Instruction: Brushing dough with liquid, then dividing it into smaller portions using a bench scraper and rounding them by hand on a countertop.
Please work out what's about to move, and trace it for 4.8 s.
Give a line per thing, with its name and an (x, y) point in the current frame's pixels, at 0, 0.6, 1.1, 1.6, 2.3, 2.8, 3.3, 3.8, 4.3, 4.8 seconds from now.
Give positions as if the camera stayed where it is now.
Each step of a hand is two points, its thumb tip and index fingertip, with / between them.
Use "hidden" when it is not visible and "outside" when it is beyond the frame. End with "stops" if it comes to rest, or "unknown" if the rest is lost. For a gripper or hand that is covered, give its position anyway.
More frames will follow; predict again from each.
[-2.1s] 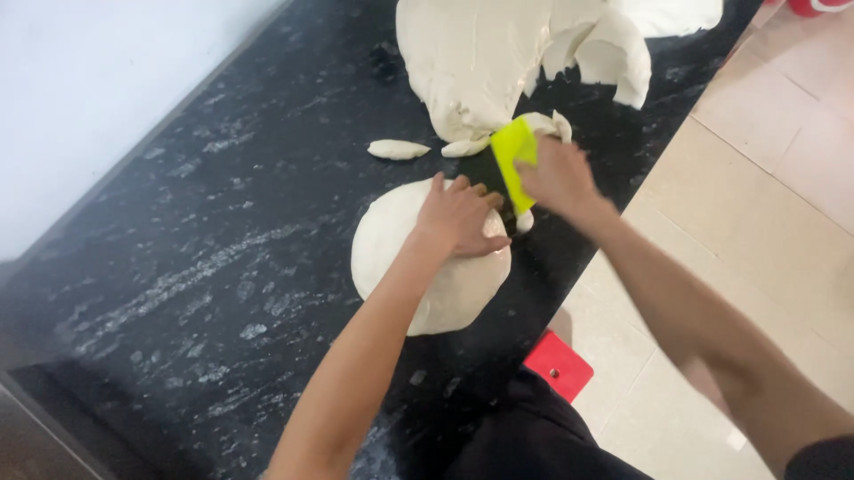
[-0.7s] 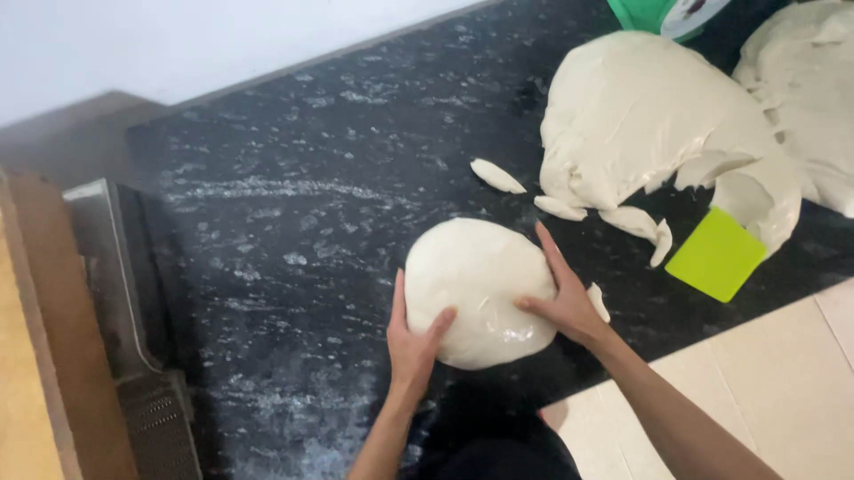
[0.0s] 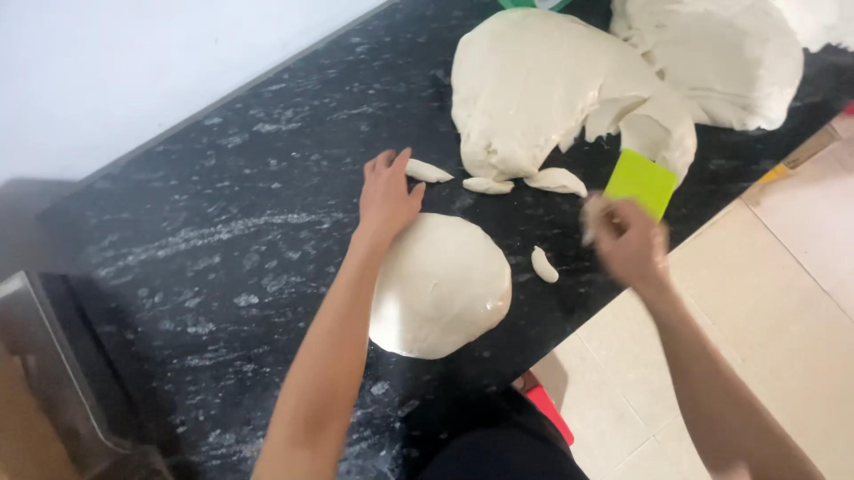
small tapered dough scrap: (427, 171) (475, 171) hidden hidden hidden hidden hidden hidden hidden hidden
thin dough scrap: (591, 220) (546, 230) hidden hidden hidden hidden hidden hidden hidden hidden
small curved dough scrap: (544, 265) (535, 222) (651, 71) outside outside outside outside outside hidden hidden
left hand: (419, 190)/(406, 154) (490, 203)/(478, 184) (679, 22)/(626, 17) (636, 21)/(607, 13) (587, 52)/(558, 52) (530, 101)/(507, 98) (474, 162)/(456, 160) (370, 241)/(356, 238) (370, 282)/(335, 275) (400, 301)/(359, 262)
right hand: (587, 222)/(592, 207) (527, 237)/(549, 196) (627, 79)/(618, 67) outside outside outside outside outside (480, 249)/(475, 207) (456, 285)/(448, 230)

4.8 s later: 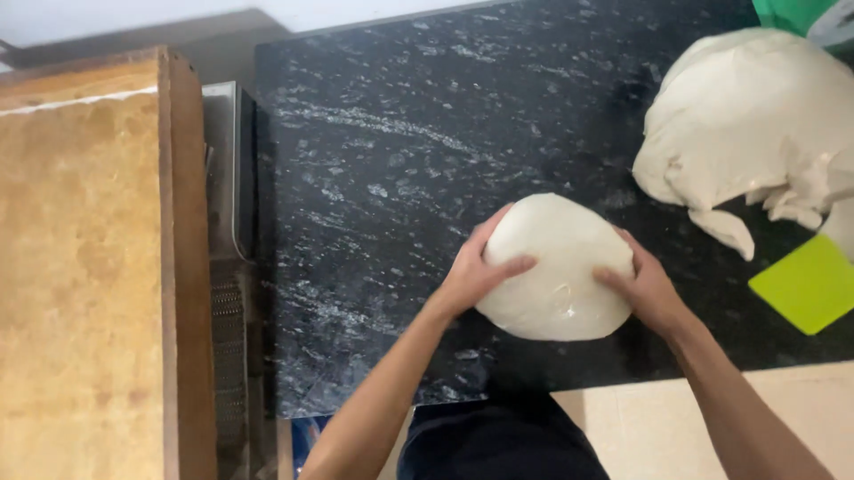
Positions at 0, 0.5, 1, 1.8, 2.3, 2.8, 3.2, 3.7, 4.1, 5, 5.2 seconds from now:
smooth round dough portion: (555, 268) (557, 266) (330, 94) (333, 102) (344, 100) (331, 91) (336, 94) (340, 88) (344, 96) stops
left hand: (532, 257)/(505, 206) (512, 231)/(498, 209) (284, 57)/(283, 61) (316, 98)/(301, 69) (319, 94)/(296, 71) (344, 111)/(316, 94) (344, 39)/(327, 24) (305, 26)/(301, 17) (291, 47)/(283, 30) (380, 127)/(360, 94) (397, 122)/(374, 92)
right hand: (580, 274)/(595, 222) (608, 241)/(587, 233) (360, 55)/(376, 44) (299, 70)/(301, 48) (339, 65)/(323, 41) (261, 70)/(265, 51) (342, 73)/(321, 39) (310, 38)/(306, 15) (322, 42)/(319, 15) (367, 80)/(375, 43) (361, 49)/(370, 28)

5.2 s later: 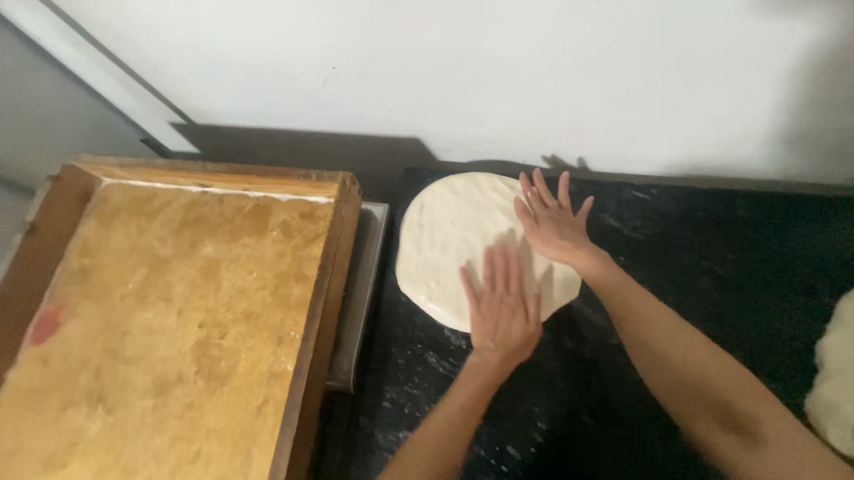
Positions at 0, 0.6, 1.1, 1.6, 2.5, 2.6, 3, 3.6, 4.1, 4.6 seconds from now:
left hand: (544, 295)/(522, 254) (487, 290)/(456, 254) (484, 291)/(448, 260) (476, 205)/(453, 181) (498, 266)/(497, 235) (493, 257)/(483, 221) (696, 413)/(693, 391) outside outside outside
right hand: (513, 208)/(519, 185) (450, 214)/(458, 180) (388, 216)/(392, 188) (463, 191)/(465, 166) (530, 234)/(538, 205) (621, 275)/(649, 242) outside outside outside outside

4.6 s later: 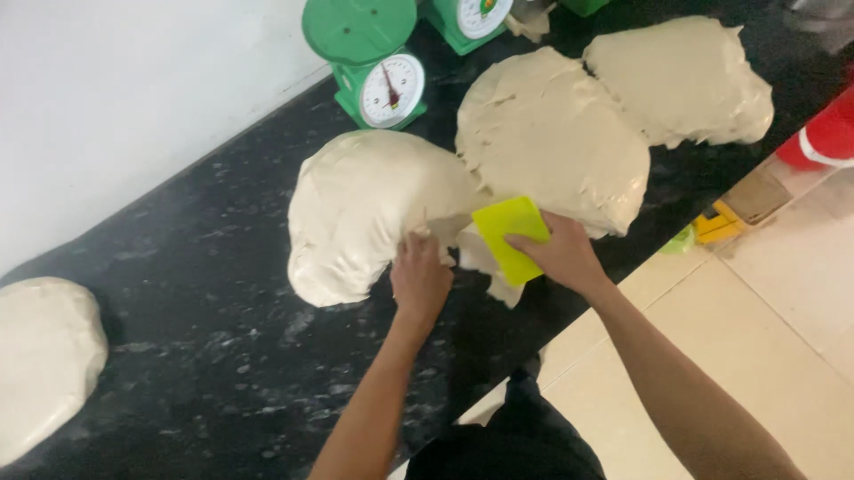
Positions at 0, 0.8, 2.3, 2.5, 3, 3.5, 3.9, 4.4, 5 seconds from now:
yellow-green plastic dough scraper: (512, 240) (836, 133) (293, 110) (304, 127) (275, 96) (311, 165) (280, 172) (352, 188) (389, 194)
large creased dough lump: (367, 211) (367, 211) (371, 203) (370, 199) (350, 207) (354, 237) (331, 261) (349, 262) (323, 283)
leaf-shaped dough scrap: (440, 251) (682, 143) hidden hidden hidden hidden hidden hidden hidden
left hand: (442, 271)/(432, 250) (698, 189)/(701, 149) (325, 150)/(321, 151) (322, 151)/(320, 158) (280, 194)/(273, 203) (305, 189)/(318, 195) (284, 242)/(262, 250) (299, 219)/(314, 224) (294, 237)/(300, 224)
right hand: (502, 238)/(523, 234) (823, 135)/(838, 133) (314, 117)/(325, 106) (322, 144)/(327, 135) (304, 111)/(307, 102) (337, 176)/(352, 168) (308, 176)/(326, 173) (370, 198)/(386, 188) (393, 186)/(421, 190)

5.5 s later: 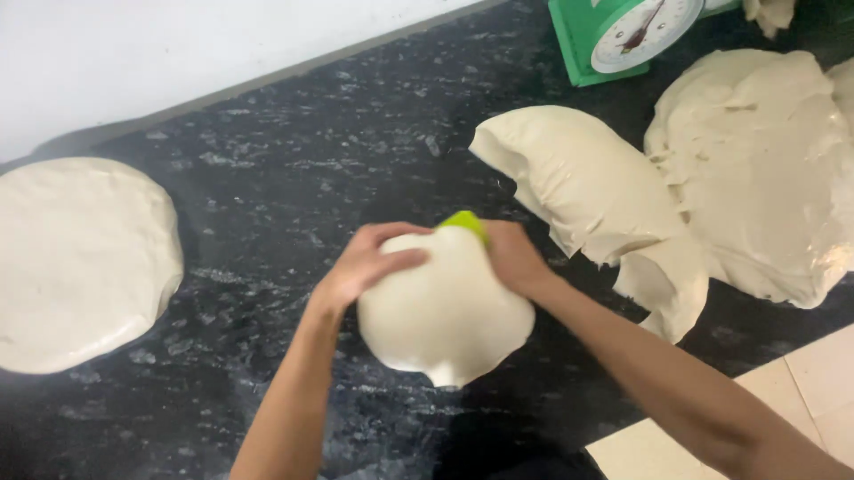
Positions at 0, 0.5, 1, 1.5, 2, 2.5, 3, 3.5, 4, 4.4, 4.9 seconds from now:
yellow-green plastic dough scraper: (463, 224) (551, 259) (515, 215) (482, 332) (495, 263) (514, 281) stops
large creased dough lump: (444, 307) (420, 285) (386, 297) (394, 291) (378, 277) (375, 282) (382, 303) (396, 320) (399, 316) (393, 314) (520, 206)
left hand: (427, 254)/(431, 230) (440, 223)/(429, 197) (330, 250)/(313, 242) (359, 248)/(330, 229) (297, 257)/(270, 248) (347, 291)/(322, 292) (348, 254)/(305, 250) (365, 237)/(360, 257) (323, 263)/(343, 260) (345, 332)/(309, 310) (480, 163)/(440, 140)
right hand: (464, 235)/(469, 239) (550, 237)/(566, 246) (518, 209)/(530, 207) (484, 310)/(491, 303) (491, 239)/(515, 205) (374, 240)/(375, 206) (426, 265)/(437, 220) (387, 246)/(418, 244) (357, 264)/(361, 260) (406, 272)/(410, 211) (556, 127)/(509, 130)

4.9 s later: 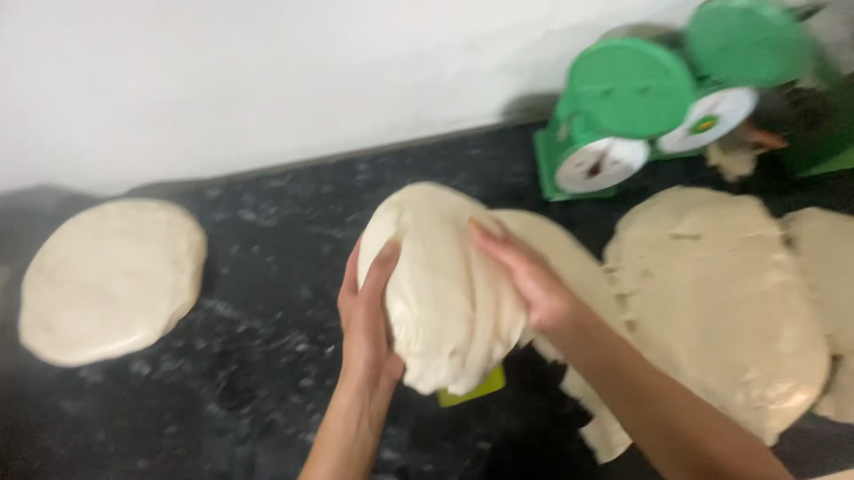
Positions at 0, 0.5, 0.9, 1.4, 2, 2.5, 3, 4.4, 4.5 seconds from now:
large creased dough lump: (442, 287) (691, 40) (651, 75) (643, 76) (612, 78) (611, 82) (612, 82) (689, 84) (598, 161)
left hand: (395, 246)/(387, 227) outside (627, 18)/(560, 33) (588, 27)/(563, 50) (539, 43)/(558, 47) (536, 46)/(556, 51) (523, 53)/(518, 75) (746, 51)/outside (641, 125)/(489, 96)
right hand: (475, 230)/(452, 228) outside (695, 5)/outside (711, 9)/(695, 8) (692, 15)/(660, 13) (706, 24)/(667, 27) (715, 34)/(676, 38) (767, 44)/(698, 33) (651, 114)/(591, 115)

